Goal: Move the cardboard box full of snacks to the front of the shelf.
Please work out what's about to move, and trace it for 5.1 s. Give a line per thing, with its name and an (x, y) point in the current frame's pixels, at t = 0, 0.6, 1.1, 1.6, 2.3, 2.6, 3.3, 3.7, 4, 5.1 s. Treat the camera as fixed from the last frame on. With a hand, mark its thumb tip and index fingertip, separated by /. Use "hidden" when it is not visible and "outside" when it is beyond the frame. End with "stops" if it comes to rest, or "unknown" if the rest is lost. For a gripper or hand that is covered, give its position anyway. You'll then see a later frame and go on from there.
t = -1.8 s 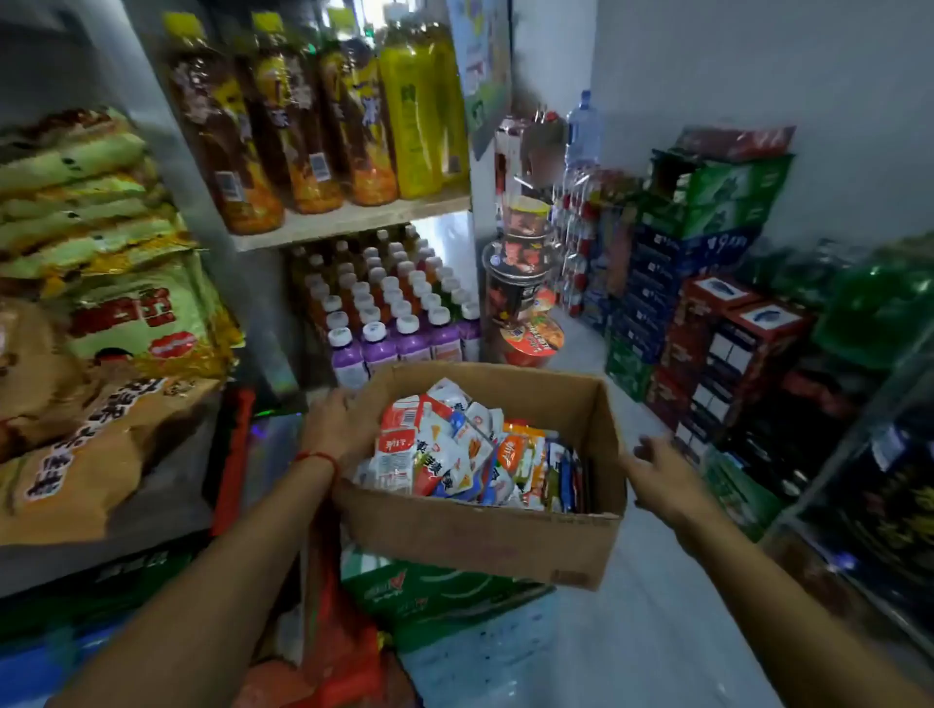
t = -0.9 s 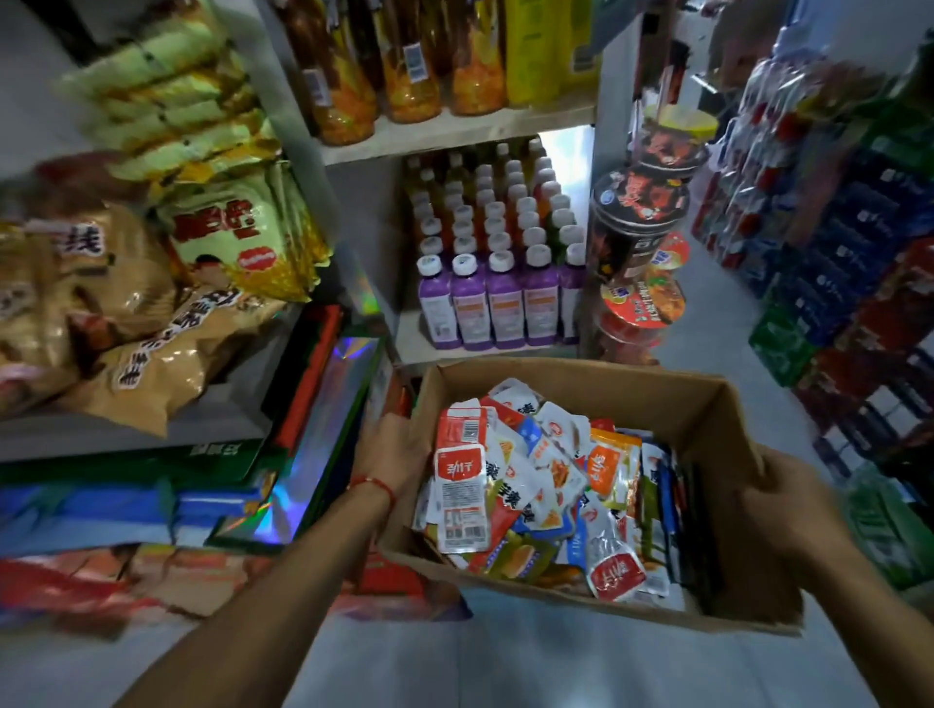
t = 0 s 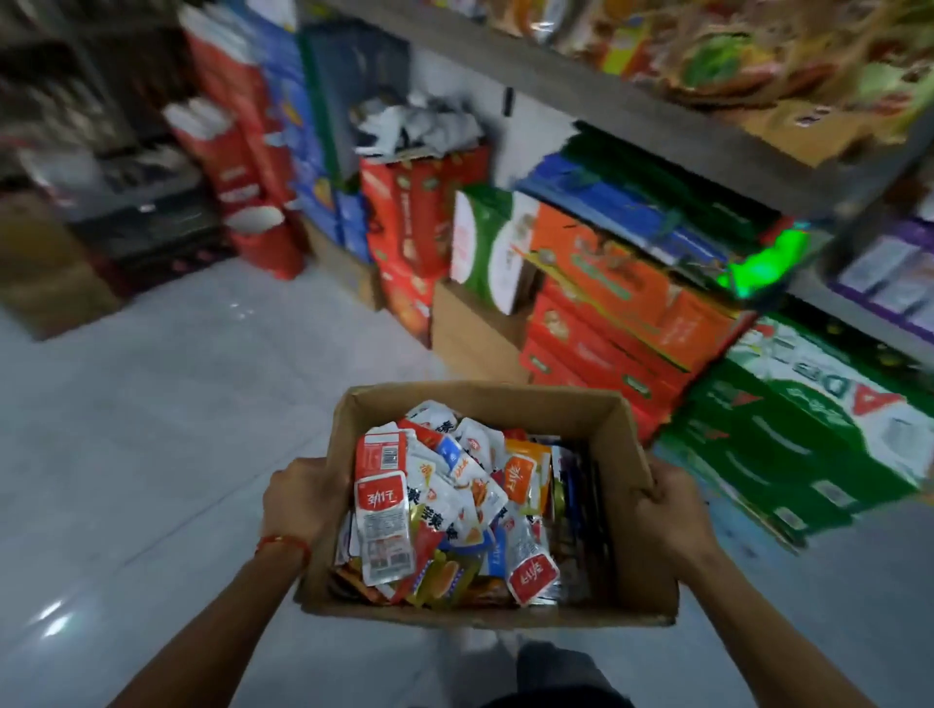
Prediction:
cardboard box of snacks: (489, 504) (72, 501) outside outside outside outside hidden hidden hidden hidden
left hand: (347, 459)/(336, 500) outside outside outside outside outside unknown
right hand: (635, 496)/(623, 496) (232, 393)/(198, 392) outside outside outside outside outside unknown

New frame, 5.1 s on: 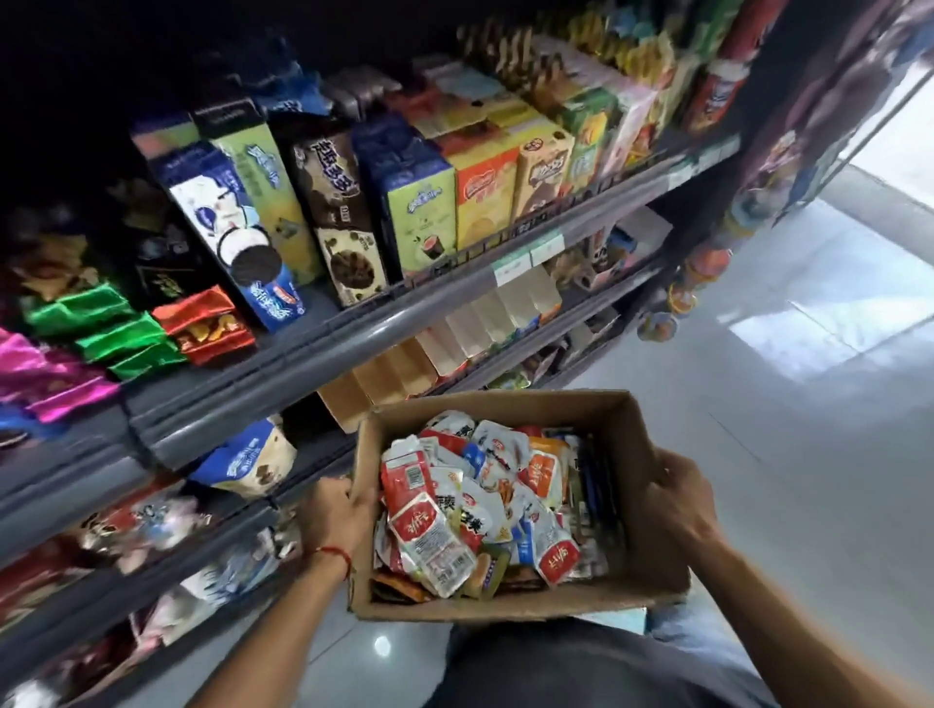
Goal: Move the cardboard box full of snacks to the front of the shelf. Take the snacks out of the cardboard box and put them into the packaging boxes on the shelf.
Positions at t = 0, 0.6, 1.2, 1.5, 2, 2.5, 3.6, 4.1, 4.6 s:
cardboard box of snacks: (514, 505) (562, 439) (522, 451) (505, 455) (501, 470) (486, 441) stops
olive-yellow snack packet: hidden hidden hidden hidden hidden hidden (486, 437) (507, 338) (458, 311)
pair of red snack packets: hidden hidden hidden hidden hidden (435, 476) (456, 427) (438, 403) (406, 401)
left hand: (367, 493)/(351, 519) (463, 498)/(477, 515) (448, 499)/(454, 505) (426, 496)/(425, 507) (429, 492)/(410, 484) (427, 498)/(425, 485) (461, 441)/(455, 432) (443, 414)/(435, 404) (414, 410)/(404, 399)
right hand: (648, 494)/(626, 471) (611, 392)/(602, 391) (566, 415)/(563, 415) (549, 415)/(550, 414) (518, 427)/(517, 414) (443, 489)/(439, 454) (491, 419)/(489, 414) (518, 321)/(519, 316) (457, 290)/(452, 280)

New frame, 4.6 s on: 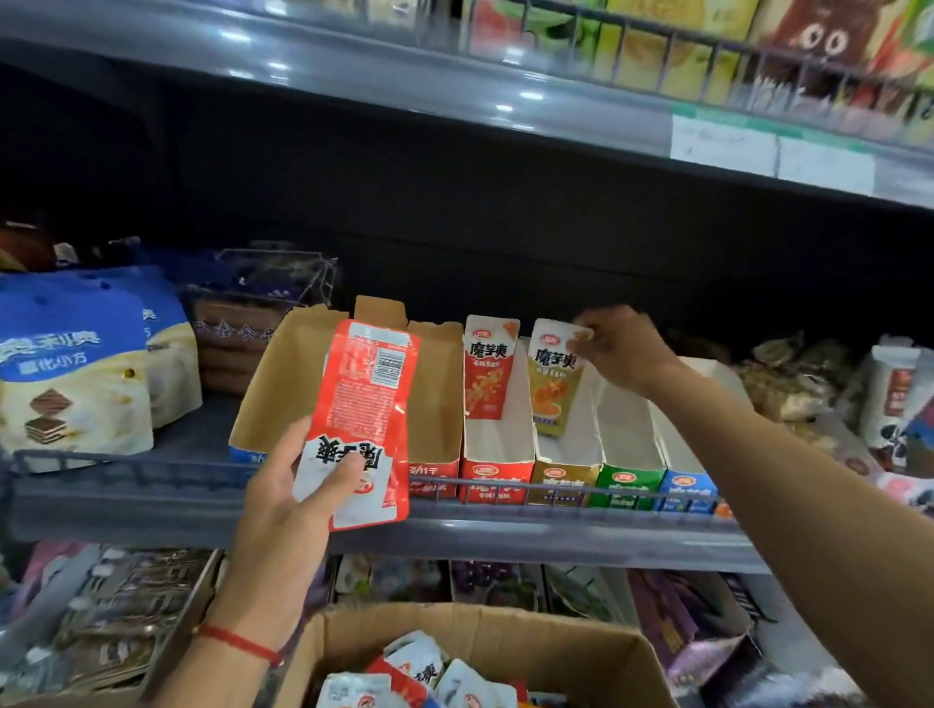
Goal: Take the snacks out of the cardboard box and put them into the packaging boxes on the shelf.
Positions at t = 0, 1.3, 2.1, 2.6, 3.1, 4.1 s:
pair of red snack packets: (359, 423) (390, 518) (440, 528) (457, 554) (464, 520) (508, 344)
left hand: (361, 454)/(358, 419) (375, 535)/(377, 498) (414, 526)/(437, 488) (441, 548)/(435, 519) (453, 605)/(431, 522) (381, 496)/(377, 449)
right hand: (570, 343)/(567, 330) (505, 446)/(491, 416) (427, 552)/(420, 509) (492, 527)/(492, 514) (522, 455)/(510, 448) (517, 324)/(520, 282)

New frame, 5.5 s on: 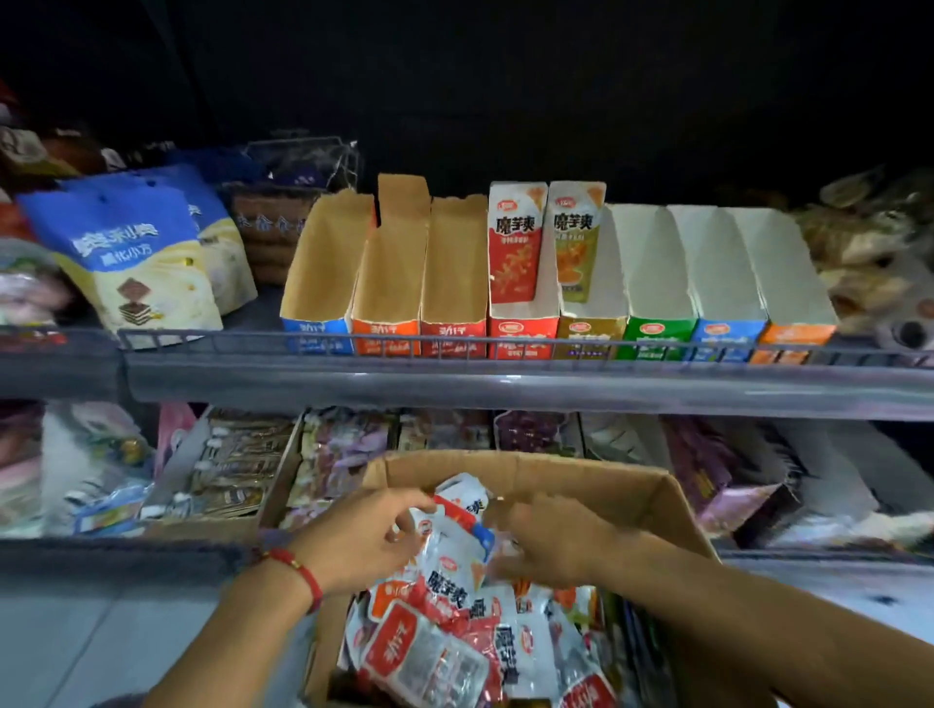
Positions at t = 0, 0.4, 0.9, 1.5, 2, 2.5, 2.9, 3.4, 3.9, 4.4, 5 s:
red snack packet: hidden (442, 587) (495, 523) (519, 488) (509, 502) (567, 200) (520, 257) (517, 248) stops
pair of olive-yellow snack packets: hidden hidden (484, 476) (491, 511) (472, 515) (402, 367) (400, 366) (415, 379) (511, 428) (638, 364) (582, 211)
left hand: (427, 532)/(445, 501) (425, 547)/(442, 523) (493, 532)/(454, 455) (497, 490)/(493, 480) (488, 471)/(471, 459) (402, 332)/(394, 318) (393, 332)/(384, 312) (406, 337)/(399, 320) (507, 377)/(509, 417) (636, 290)/(624, 250) (605, 143)/(601, 149)
right hand: (484, 561)/(486, 518) (456, 570)/(463, 534) (526, 477)/(531, 481) (555, 451)/(547, 438) (557, 450)/(541, 455) (594, 145)/(591, 164) (516, 206)/(520, 199) (473, 249)/(473, 243) (541, 410)/(543, 377) (668, 352)/(605, 382) (715, 331)/(722, 312)

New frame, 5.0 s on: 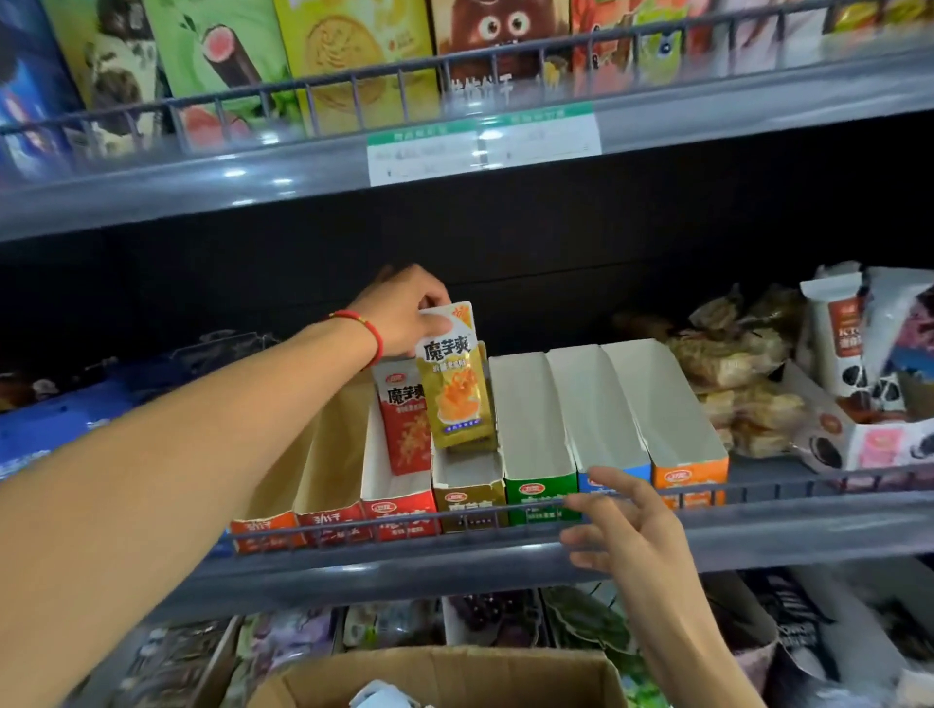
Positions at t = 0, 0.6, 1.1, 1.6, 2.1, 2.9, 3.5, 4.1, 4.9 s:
pair of olive-yellow snack packets: (455, 375) (465, 403) stops
bunch of blue-and-white snack packets: hidden hidden hidden outside outside outside outside outside (328, 690)
left hand: (451, 320)/(450, 324) (460, 352)/(466, 329) outside outside outside/(374, 683) outside/(367, 694) outside outside/(340, 654) outside/(361, 676)
right hand: (581, 493)/(587, 469) (557, 521)/(557, 502) outside outside (415, 691)/(414, 694) (426, 680)/(438, 659) outside/(397, 648) (420, 706)/(441, 676) (355, 700)/outside

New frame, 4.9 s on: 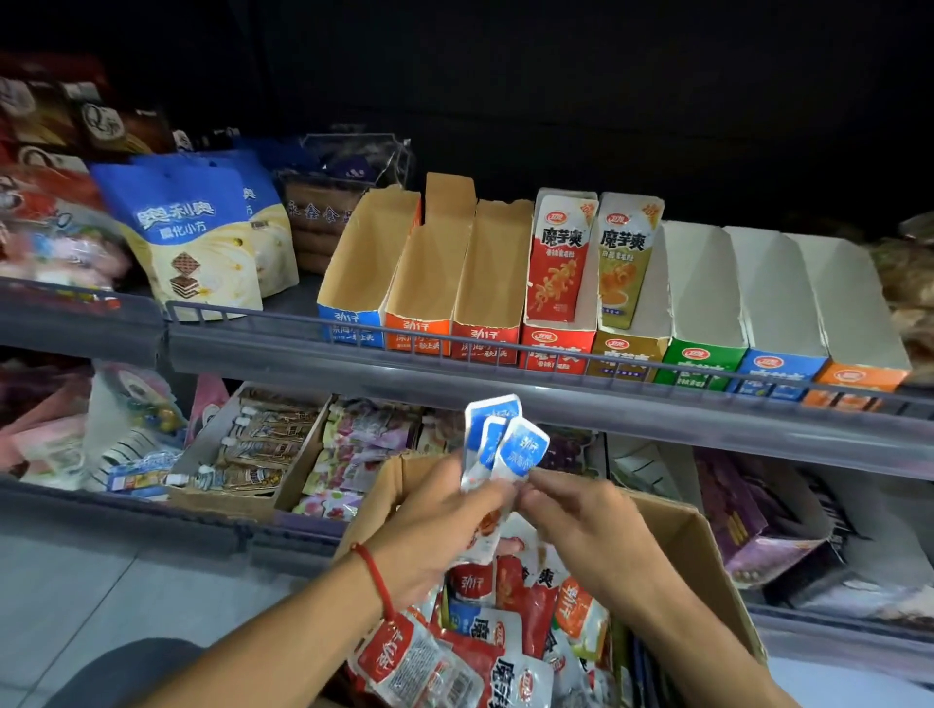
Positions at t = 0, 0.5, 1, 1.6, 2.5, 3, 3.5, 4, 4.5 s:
bunch of blue-and-white snack packets: (496, 470) (495, 436) (449, 373) (405, 214) (395, 248) (392, 246) (381, 242) stops
orange-and-white snack packet: (409, 560) (409, 560) (409, 560) (409, 560) (409, 560) (409, 560) (409, 560) (409, 560) (441, 543)
left hand: (513, 490)/(522, 467) (494, 471)/(505, 433) (439, 421)/(450, 387) (357, 295)/(343, 261) (402, 362)/(404, 314) (404, 378)/(405, 318) (402, 370)/(399, 289) (383, 482)/(400, 456) (381, 494)/(397, 458)
right hand: (524, 482)/(510, 496) (476, 406)/(490, 383) (434, 374)/(436, 336) (399, 217)/(411, 167) (388, 238)/(381, 184) (394, 225)/(383, 184) (382, 216)/(389, 198) (434, 575)/(446, 547) (447, 538)/(461, 524)

